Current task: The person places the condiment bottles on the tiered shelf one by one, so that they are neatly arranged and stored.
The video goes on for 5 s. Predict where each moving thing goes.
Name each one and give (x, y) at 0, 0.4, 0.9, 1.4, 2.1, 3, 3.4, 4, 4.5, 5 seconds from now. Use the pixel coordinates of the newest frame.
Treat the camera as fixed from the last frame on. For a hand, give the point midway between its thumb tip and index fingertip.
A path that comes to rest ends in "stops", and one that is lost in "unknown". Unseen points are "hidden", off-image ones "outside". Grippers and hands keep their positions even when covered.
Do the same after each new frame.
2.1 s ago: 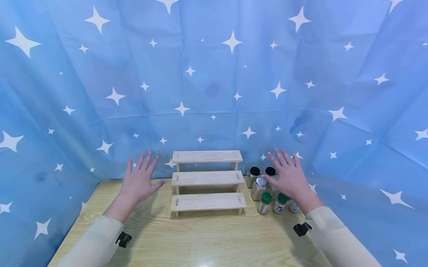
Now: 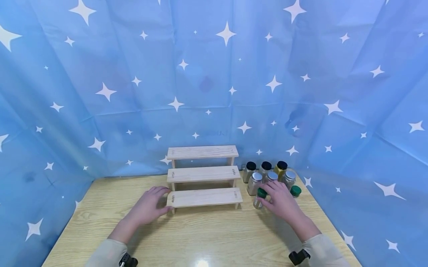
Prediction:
green-capped spice bottle: (259, 198) (260, 198) (259, 197) (254, 189) (234, 167) (202, 147) (191, 145) (183, 142) stops
right hand: (263, 193) (263, 193) (262, 191) (258, 182) (236, 160) (202, 140) (191, 136) (183, 134) (182, 135) (189, 138)

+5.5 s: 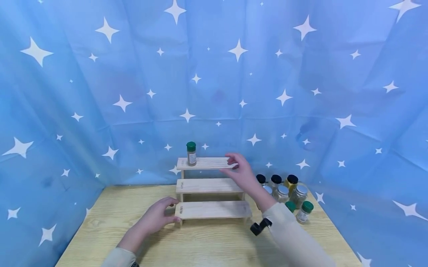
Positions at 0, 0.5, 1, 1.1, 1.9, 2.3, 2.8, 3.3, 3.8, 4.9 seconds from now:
green-capped spice bottle with bold black lettering: (289, 208) (289, 208) (289, 208) (289, 208) (286, 211) (287, 211) (285, 202) (274, 192) (257, 179) (228, 159)
right hand: (227, 163) (267, 182) (286, 194) (288, 196) (292, 205) (294, 204) (291, 197) (280, 186) (262, 173) (232, 151)

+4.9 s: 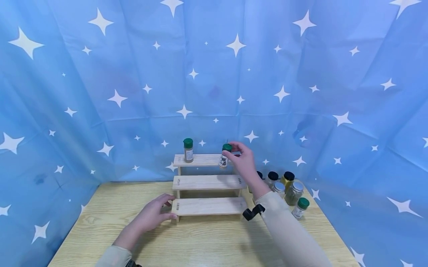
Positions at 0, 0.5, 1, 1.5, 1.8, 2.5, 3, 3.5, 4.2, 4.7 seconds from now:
green-capped spice bottle with bold black lettering: (225, 156) (215, 149) (212, 150) stops
right hand: (230, 148) (218, 141) (215, 142) (215, 142) (216, 142) (234, 152) (252, 169) (277, 181) (307, 195) (307, 200)

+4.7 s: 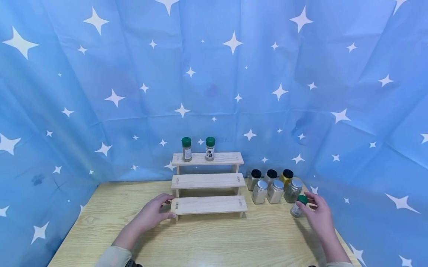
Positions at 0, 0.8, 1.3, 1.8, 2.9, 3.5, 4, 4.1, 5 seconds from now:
green-capped spice bottle with white label: (299, 205) (300, 203) (298, 195) (290, 183) (257, 159) (242, 150) (232, 146) (231, 147) (229, 148)
right hand: (306, 198) (306, 196) (303, 188) (293, 177) (262, 152) (246, 142) (235, 139) (234, 139) (233, 142)

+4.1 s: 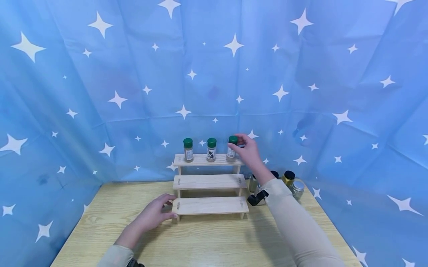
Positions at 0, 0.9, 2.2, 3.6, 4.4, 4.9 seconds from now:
right hand: (236, 140) (234, 143) (264, 172) (265, 186) (265, 183) (261, 175)

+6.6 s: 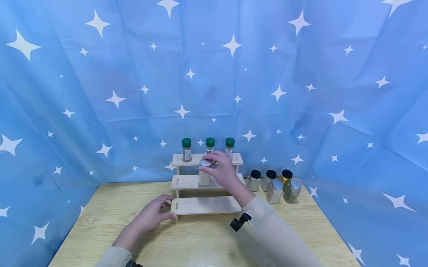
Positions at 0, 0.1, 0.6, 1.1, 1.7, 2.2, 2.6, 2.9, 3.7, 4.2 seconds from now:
silver-lidded glass jar of pale powder: (205, 172) (202, 172) (192, 172) (188, 173) stops
right hand: (205, 163) (202, 163) (192, 163) (188, 165) (188, 165) (188, 165) (202, 168) (221, 172) (271, 181) (279, 183)

